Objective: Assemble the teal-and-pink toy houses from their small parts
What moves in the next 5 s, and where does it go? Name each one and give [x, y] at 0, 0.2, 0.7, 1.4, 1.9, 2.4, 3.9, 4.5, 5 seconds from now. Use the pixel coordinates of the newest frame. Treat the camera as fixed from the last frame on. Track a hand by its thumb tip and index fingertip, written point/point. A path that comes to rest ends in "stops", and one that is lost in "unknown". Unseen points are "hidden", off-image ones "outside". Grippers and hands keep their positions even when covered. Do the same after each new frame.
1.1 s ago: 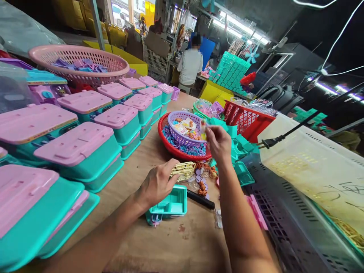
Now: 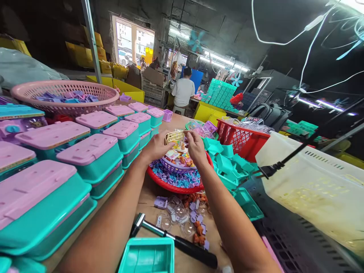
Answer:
pale yellow toy fence pieces: [175, 137] [161, 127] [160, 131] [163, 247] outside outside outside outside outside
teal toy house box with purple trim: [148, 258] [148, 258] [148, 258] [148, 258] [148, 258] [148, 266] [158, 256] [159, 258] [166, 272]
pink toy house lid: [232, 234] [232, 234] [232, 234] [232, 234] [232, 234] [232, 234] outside outside outside
small white-backed sticker sheet: [183, 138] [170, 152] [175, 149] [164, 231] hidden hidden hidden hidden hidden
left hand: [175, 143]/[175, 138] [163, 134]/[160, 129] [165, 136]/[161, 131] [156, 259]/[157, 215] outside/[139, 271] outside/[141, 272] [154, 270]/[161, 251] [153, 272]/[159, 249] outside/[159, 242]
right hand: [185, 136]/[180, 138] [168, 153]/[174, 153] [179, 145]/[184, 153] [177, 251]/[173, 227] outside/[154, 271] outside/[156, 255] outside outside outside

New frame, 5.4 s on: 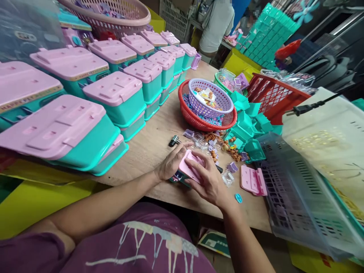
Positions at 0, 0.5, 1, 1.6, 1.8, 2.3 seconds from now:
teal toy house box with purple trim: [183, 174] [184, 173] [191, 174] [196, 185] [194, 187] [190, 183]
pink toy house lid: [192, 165] [192, 167] [200, 167] [203, 176] [204, 179] [197, 175]
left hand: [185, 148]/[194, 145] [191, 154]/[196, 150] [191, 161]/[196, 153] [187, 180]/[195, 163] [187, 176]/[194, 160] [176, 195]/[192, 161]
right hand: [189, 179]/[186, 159] [188, 181]/[185, 161] [189, 182]/[196, 165] [192, 193]/[201, 172] [194, 194]/[197, 173] [207, 133]/[211, 121]

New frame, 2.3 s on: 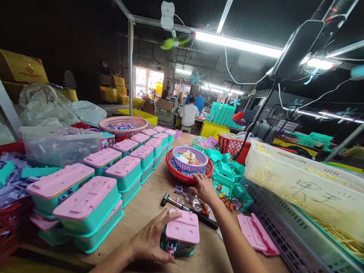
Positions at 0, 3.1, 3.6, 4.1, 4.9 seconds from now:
teal toy house box with purple trim: [179, 239] hidden [174, 149] stops
pink toy house lid: [183, 226] hidden [175, 143] stops
left hand: [169, 267]/[180, 214] [170, 164]/[172, 160] [170, 164]/[172, 160] [171, 163]/[173, 160] [220, 206]/[223, 204]

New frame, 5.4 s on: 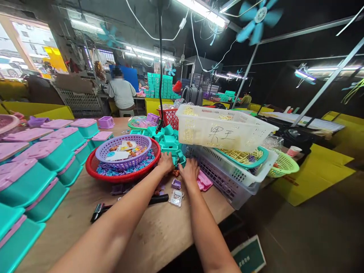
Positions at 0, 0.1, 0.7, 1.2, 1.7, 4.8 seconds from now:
teal toy house shell: hidden [169, 151] [171, 144] [167, 148] outside outside
teal toy house tray with compartments: [182, 159] [183, 160] [187, 160] [182, 160] [129, 259] hidden
left hand: [175, 159]/[172, 154] [174, 159]/[171, 154] [178, 151]/[176, 147] [168, 141]/[167, 143] outside/[94, 250] outside/[91, 233]
right hand: [181, 163]/[185, 161] [181, 161]/[186, 159] [187, 156]/[191, 160] [194, 155]/[192, 159] outside/[131, 258] unknown

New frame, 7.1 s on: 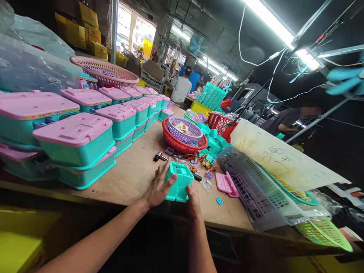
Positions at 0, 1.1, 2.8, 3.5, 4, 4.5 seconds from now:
teal toy house shell: [178, 180] [179, 179] [174, 179] [171, 176] [174, 181] [181, 181]
teal toy house tray with compartments: [183, 184] [191, 180] [190, 181] [190, 182] [188, 181] [187, 181]
left hand: [175, 174]/[171, 157] [179, 178]/[179, 159] [177, 182]/[175, 160] [171, 175]/[173, 159] [175, 180]/[173, 161] [176, 184]/[174, 161]
right hand: [188, 185]/[185, 170] [194, 195]/[196, 174] [193, 196]/[191, 172] [195, 194]/[194, 173] unknown

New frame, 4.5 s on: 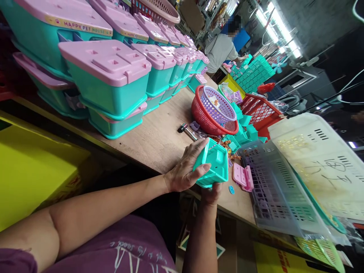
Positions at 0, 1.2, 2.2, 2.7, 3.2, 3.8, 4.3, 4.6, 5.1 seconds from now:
teal toy house shell: [209, 162] [193, 164] [209, 169] [195, 177] stops
teal toy house tray with compartments: [217, 164] [207, 169] [202, 182] [208, 175] stops
left hand: [209, 165]/[211, 138] [201, 186]/[202, 155] [217, 179]/[216, 150] [215, 155]/[211, 161] [218, 155]/[211, 162] [217, 151]/[210, 160] [215, 154]/[207, 160] [215, 154]/[210, 160] [214, 154]/[211, 158]
right hand: [217, 182]/[219, 159] [188, 184]/[204, 151] [230, 156]/[210, 149] [226, 158]/[216, 158] [222, 157]/[216, 159] stops

